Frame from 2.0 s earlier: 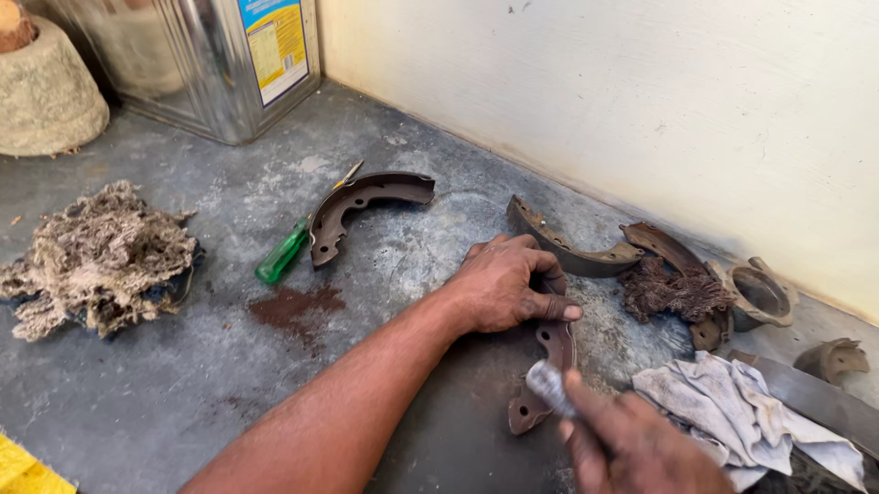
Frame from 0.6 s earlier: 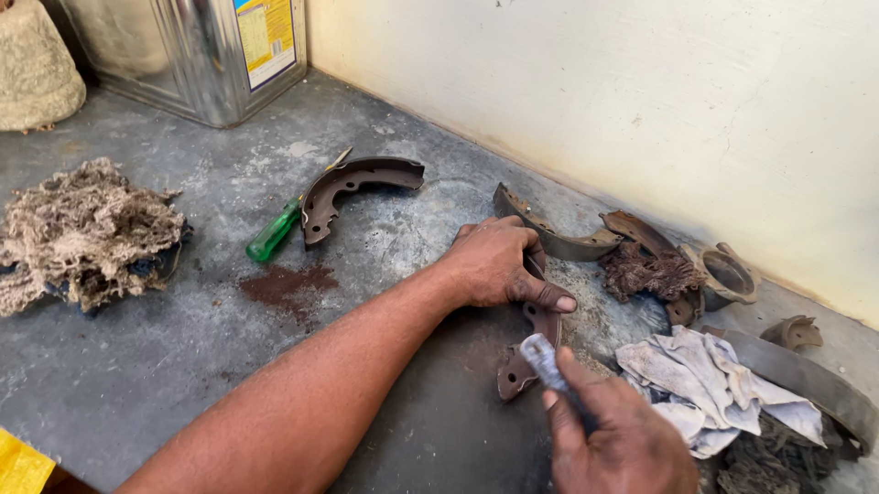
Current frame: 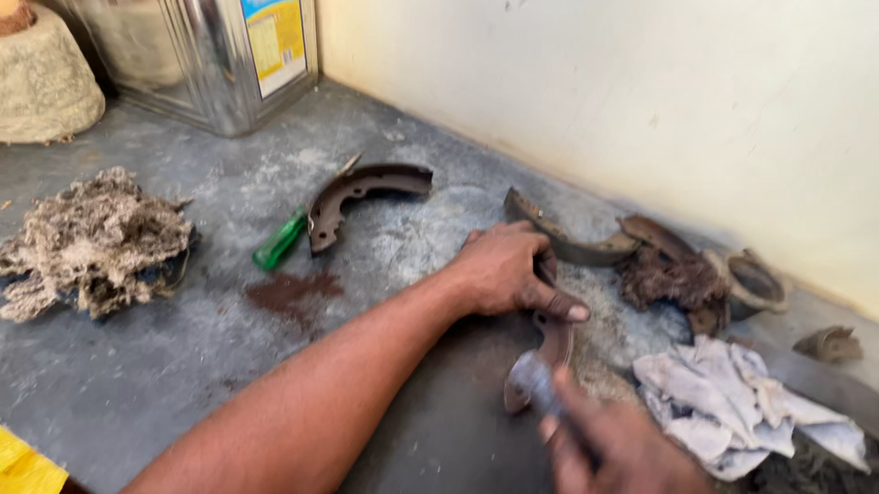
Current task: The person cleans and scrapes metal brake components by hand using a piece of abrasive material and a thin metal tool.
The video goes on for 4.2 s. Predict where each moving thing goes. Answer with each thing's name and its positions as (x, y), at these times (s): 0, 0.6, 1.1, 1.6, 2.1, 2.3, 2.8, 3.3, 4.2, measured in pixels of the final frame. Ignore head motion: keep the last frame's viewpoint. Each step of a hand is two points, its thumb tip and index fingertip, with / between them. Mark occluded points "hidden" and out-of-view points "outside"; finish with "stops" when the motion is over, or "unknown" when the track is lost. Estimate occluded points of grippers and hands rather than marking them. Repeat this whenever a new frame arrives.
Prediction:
long flat metal blade: (548, 392) (574, 384) (580, 384) (559, 392) (564, 368) (485, 422) hidden hidden (483, 407)
right hand: (542, 421)/(554, 369) (578, 411)/(593, 359) (587, 419)/(589, 371) (567, 421)/(571, 382) (581, 406)/(568, 366) (534, 459)/(515, 409) (572, 418)/(559, 373) (563, 410)/(558, 375) (546, 440)/(521, 405)

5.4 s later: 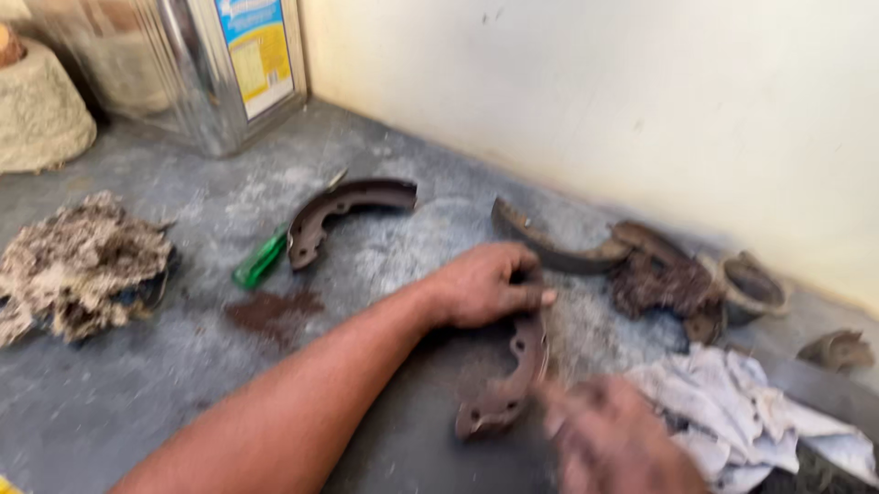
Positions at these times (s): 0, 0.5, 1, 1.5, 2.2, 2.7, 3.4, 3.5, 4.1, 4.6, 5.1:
rusty curved brake shoe: (530, 343) (527, 322) (515, 335) (538, 358) (535, 357) (535, 355) (535, 356) (536, 359) (531, 354) (539, 356) (544, 366)
long flat metal blade: hidden (529, 341) (698, 455) (724, 482) (570, 363) (644, 431) outside hidden hidden hidden (764, 492)
left hand: (554, 300)/(527, 289) (529, 277)/(508, 225) (496, 336)/(497, 319) (507, 333)/(489, 285) (543, 342)/(498, 247) (539, 344)/(488, 264) (536, 344)/(484, 264) (538, 347)/(486, 265) (536, 340)/(485, 261) (544, 339)/(488, 258) (548, 349)/(493, 262)
right hand: (550, 418)/(535, 389) (546, 377)/(540, 334) (550, 366)/(548, 327) (564, 425)/(558, 378) (580, 385)/(573, 359) (569, 433)/(552, 412) (562, 444)/(542, 421) (568, 446)/(544, 414) (560, 419)/(546, 390) (540, 457)/(532, 422) (592, 380)/(574, 361)

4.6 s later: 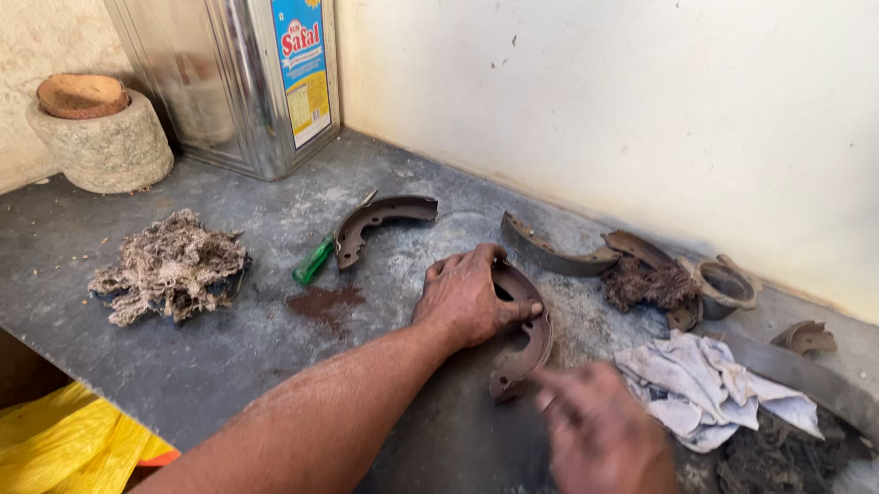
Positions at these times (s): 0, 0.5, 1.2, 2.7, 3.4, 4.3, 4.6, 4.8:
rusty curved brake shoe: (540, 331) (544, 338) (539, 346) (526, 366) (528, 363) stops
long flat metal blade: hidden (716, 425) (706, 420) hidden (556, 303) (559, 320) (560, 325) (723, 376)
left hand: (543, 315)/(498, 255) (546, 322)/(502, 258) (530, 315)/(516, 268) (547, 326)/(524, 290) (543, 328)/(528, 290) stops
right hand: (540, 404)/(533, 378) (581, 347)/(568, 334) (566, 345)/(556, 330) (561, 385)/(546, 369) (577, 320)/(569, 312) (585, 319)/(578, 306) (584, 336)/(575, 329) (579, 300)/(571, 297)

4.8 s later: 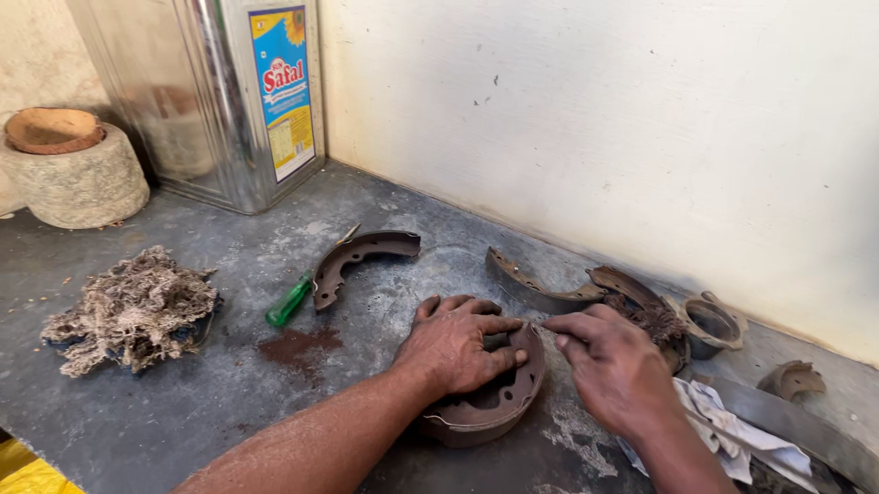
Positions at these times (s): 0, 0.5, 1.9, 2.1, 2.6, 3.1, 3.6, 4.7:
rusty curved brake shoe: (514, 401) (511, 400) (508, 396) (507, 397) (509, 398) (509, 398) (505, 400) (469, 400)
long flat metal blade: (707, 428) (681, 418) (693, 454) (690, 490) (544, 488) outside stops
dark brown rag wad: (647, 320) (647, 320) (647, 320) (647, 320) (647, 320) (593, 322) (538, 365) (443, 448)
right hand: (562, 340)/(554, 336) (560, 337)/(550, 331) (562, 369)/(548, 356) (566, 386)/(545, 373) (574, 450)/(574, 455) (600, 337)/(600, 325) (535, 390)/(528, 373) (493, 402)/(489, 386)

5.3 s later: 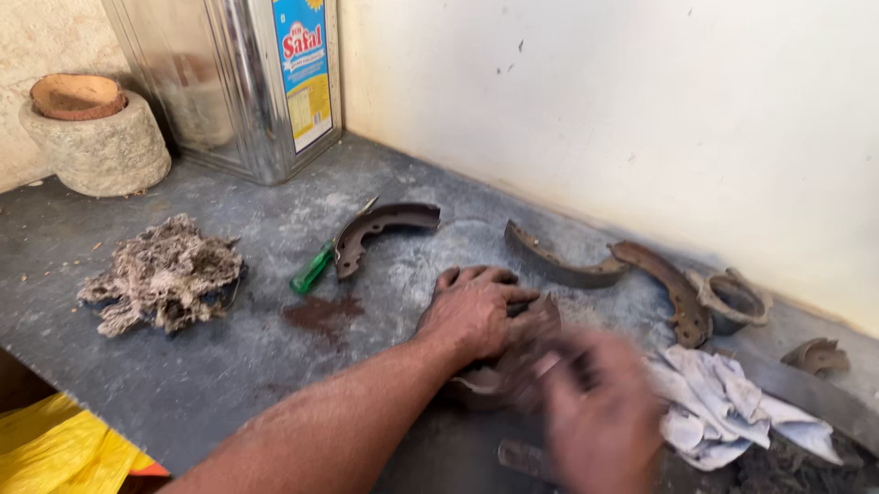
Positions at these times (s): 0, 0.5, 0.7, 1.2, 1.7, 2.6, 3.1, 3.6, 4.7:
rusty curved brake shoe: (503, 377) (535, 373) (536, 372) (563, 346) (549, 362) (500, 358) (501, 348) (549, 363) (524, 374)
dark brown rag wad: (533, 368) (606, 366) (606, 363) (611, 359) (629, 335) (614, 363) (612, 364) (585, 378) (638, 355)
left hand: (548, 322)/(533, 296) (555, 316)/(529, 289) (537, 289)/(515, 275) (538, 390)/(555, 369) (539, 378)/(545, 323) (477, 332)/(473, 279) (497, 316)/(493, 296) (555, 330)/(562, 304) (517, 323)/(487, 283)
right hand: (551, 364)/(555, 348) (621, 358)/(624, 341) (616, 356)/(616, 341) (618, 354)/(620, 336) (627, 339)/(629, 308) (628, 358)/(629, 332) (624, 355)/(623, 335) (583, 374)/(577, 349) (644, 354)/(655, 317)

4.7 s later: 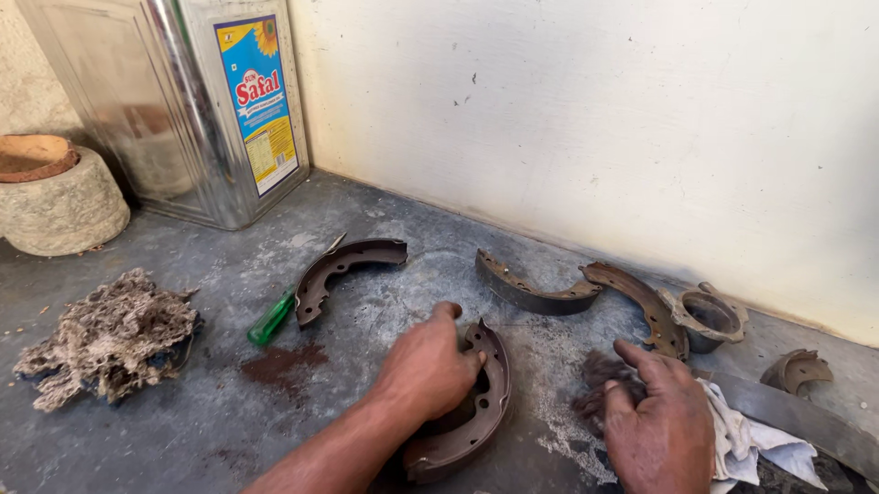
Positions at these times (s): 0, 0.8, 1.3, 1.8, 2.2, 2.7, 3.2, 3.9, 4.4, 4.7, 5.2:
rusty curved brake shoe: (492, 412) (492, 406) (494, 398) (493, 395) (496, 391) (490, 392) stops
long flat metal blade: hidden hidden (500, 308) (478, 302) (461, 296) (436, 287) (429, 283) (456, 313) (588, 392) (652, 431) (438, 345)
dark brown rag wad: (604, 387) (476, 351) stops
left hand: (480, 359)/(449, 316) (470, 335)/(462, 321) (476, 337)/(477, 309) (476, 336)/(475, 311) (477, 333)/(475, 310) (471, 332)/(470, 312) (468, 332)/(466, 312) (466, 328)/(464, 305) (471, 329)/(467, 309) (469, 328)/(466, 308) (469, 331)/(484, 320)
right hand: (613, 383)/(622, 342) (555, 486)/(550, 479) (523, 325)/(515, 318) (516, 342)/(505, 334) (524, 345)/(507, 329) (507, 329)/(498, 317) (503, 331)/(490, 314) (522, 359)/(507, 344) (627, 327)/(617, 313) (595, 382)/(595, 356) (516, 332)/(506, 309)

